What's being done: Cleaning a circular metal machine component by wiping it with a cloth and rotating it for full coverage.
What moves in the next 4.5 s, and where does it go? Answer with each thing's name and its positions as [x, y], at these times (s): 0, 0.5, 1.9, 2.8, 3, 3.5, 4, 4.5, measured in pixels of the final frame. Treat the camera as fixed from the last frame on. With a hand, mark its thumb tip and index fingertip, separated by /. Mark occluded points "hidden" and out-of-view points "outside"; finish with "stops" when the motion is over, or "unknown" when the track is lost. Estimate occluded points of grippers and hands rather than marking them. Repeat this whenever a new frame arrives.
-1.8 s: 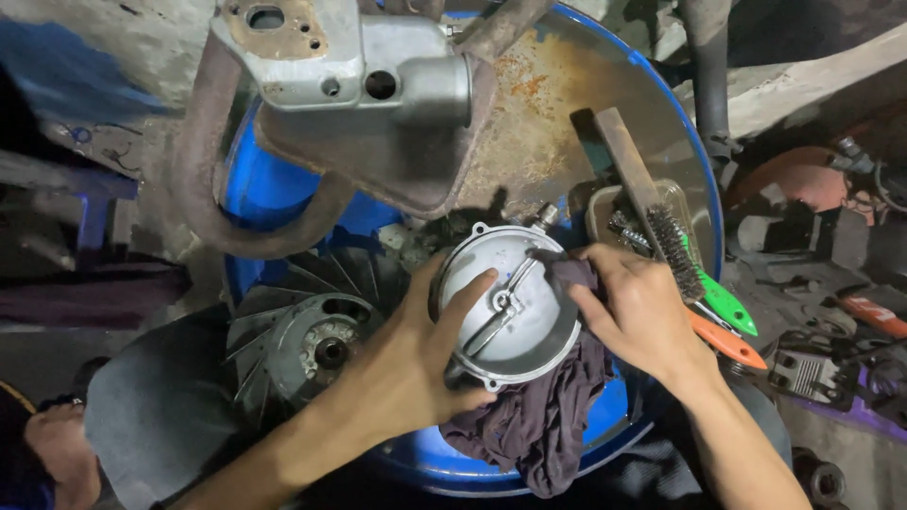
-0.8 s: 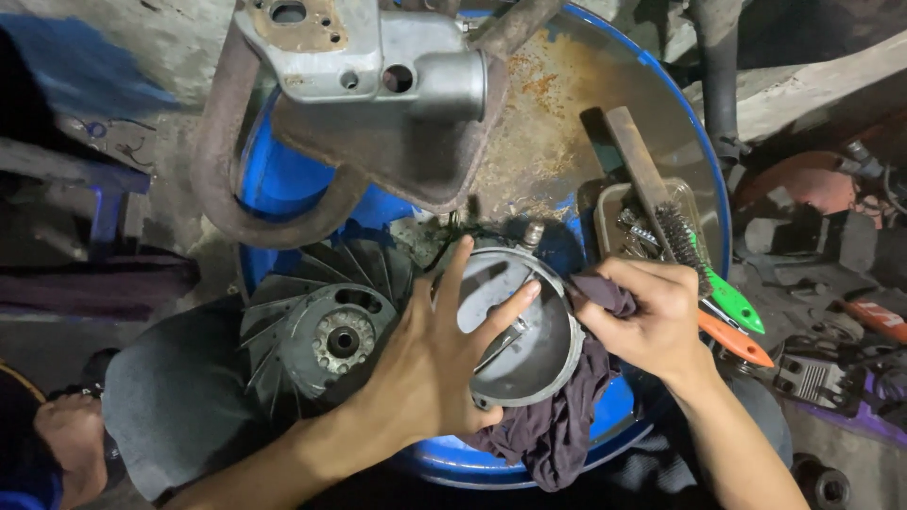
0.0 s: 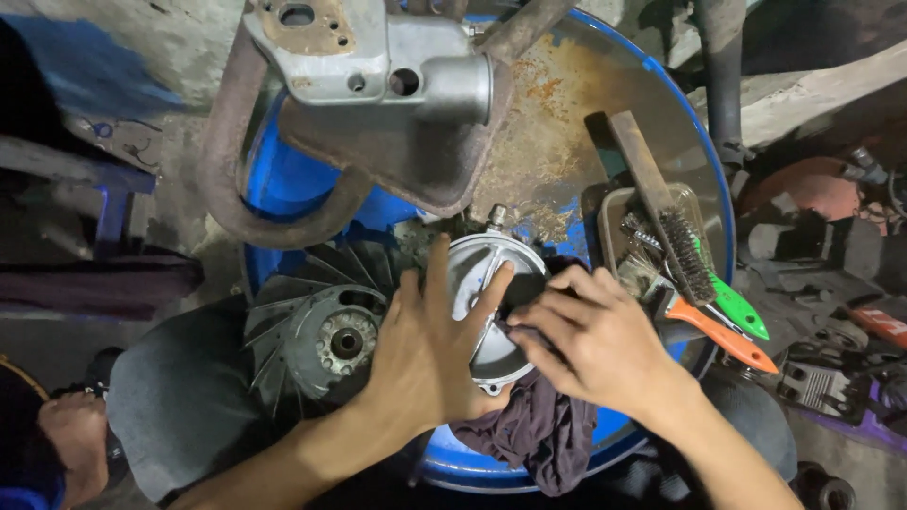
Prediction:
round silver metal cover with pipe: [492, 312] [486, 307] [471, 281] [472, 307] [467, 307] [482, 315] [479, 315] [490, 320]
small dark purple wiping scrap: [524, 300] [515, 308] [643, 235] [570, 308] [521, 292] [518, 307] [537, 293] [543, 308]
left hand: [496, 393]/[506, 262] [500, 382]/[505, 269] [508, 376]/[453, 234] [441, 320]/[516, 309] [450, 328]/[505, 315] [474, 381]/[519, 334] [468, 369]/[513, 336] [500, 407]/[527, 345]
right hand: [514, 336]/[516, 321] [498, 335]/[509, 330] [632, 254]/[635, 224] [568, 320]/[576, 285] [539, 305]/[536, 272] [526, 321]/[523, 312] [531, 306]/[542, 302] [543, 318]/[544, 308]

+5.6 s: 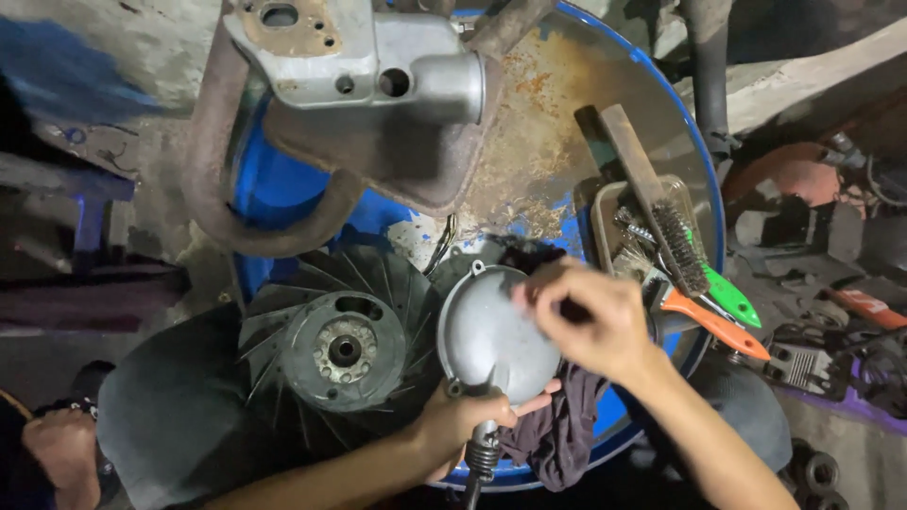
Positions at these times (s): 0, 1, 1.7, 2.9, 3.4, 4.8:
small dark purple wiping scrap: [527, 296] [504, 336] [506, 351] [532, 328] [530, 343] [530, 340]
left hand: [515, 415]/[541, 364] [526, 428]/[533, 391] [529, 423]/[544, 362] stops
right hand: [522, 301]/[538, 320] [520, 346]/[537, 361] [520, 357]/[537, 364] [533, 335]/[572, 344] [531, 349]/[569, 358] [534, 345]/[551, 345]

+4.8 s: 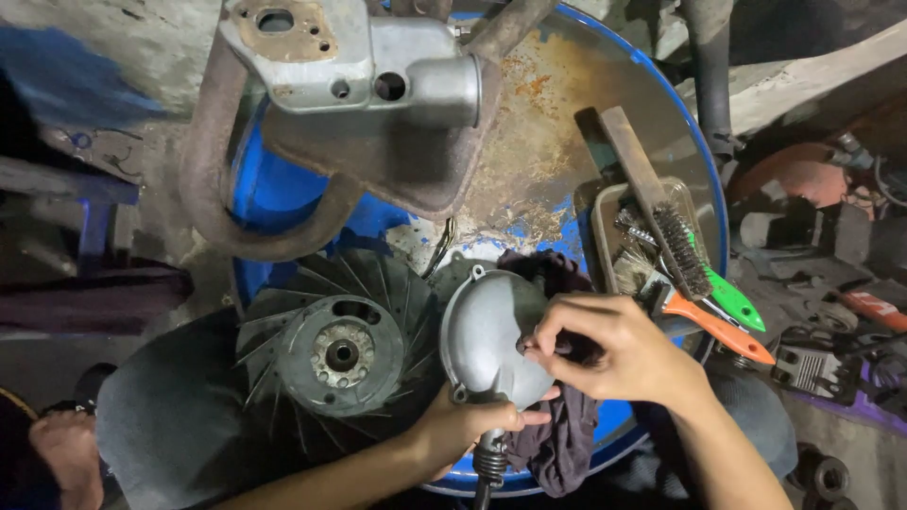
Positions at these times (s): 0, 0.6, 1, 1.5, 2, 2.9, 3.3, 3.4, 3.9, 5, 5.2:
round silver metal cover with pipe: [497, 341] [495, 335] [493, 332] [492, 325] stops
small dark purple wiping scrap: [526, 344] [546, 338] [549, 381] [507, 400] hidden hidden hidden hidden hidden hidden hidden
left hand: [523, 418]/[540, 366] [513, 402]/[543, 357] [498, 385]/[543, 363] [493, 374]/[516, 383] [486, 362]/[482, 390] [484, 359]/[481, 384] [482, 357]/[486, 409] [476, 353]/[489, 396] [487, 358]/[484, 384] [503, 355]/[509, 405] [485, 353]/[480, 390]
right hand: [531, 349]/[548, 350] [553, 341]/[592, 343] [551, 390]/[595, 382] [512, 408]/[545, 419] [479, 414]/[499, 420] [484, 413]/[510, 427] [478, 421]/[499, 419] [485, 428]/[499, 421] [481, 420]/[505, 427] stops

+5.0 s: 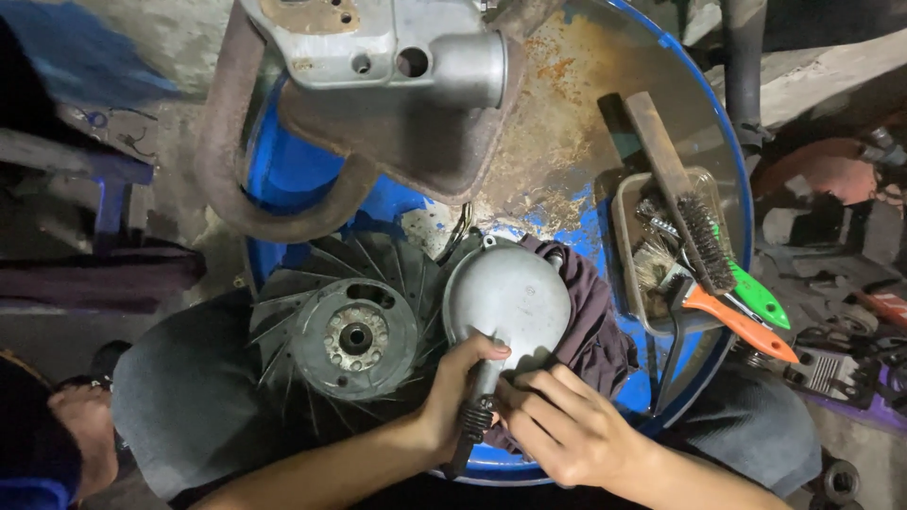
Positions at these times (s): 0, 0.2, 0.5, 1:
round silver metal cover with pipe: [507, 307] [511, 308] [515, 306] [534, 307]
left hand: [528, 343]/[532, 395] [507, 341]/[500, 379] [522, 353]/[520, 358] [538, 340]/[559, 353]
right hand: [497, 409]/[516, 415] [501, 409]/[521, 414] [538, 406]/[578, 416] [563, 390]/[621, 403]

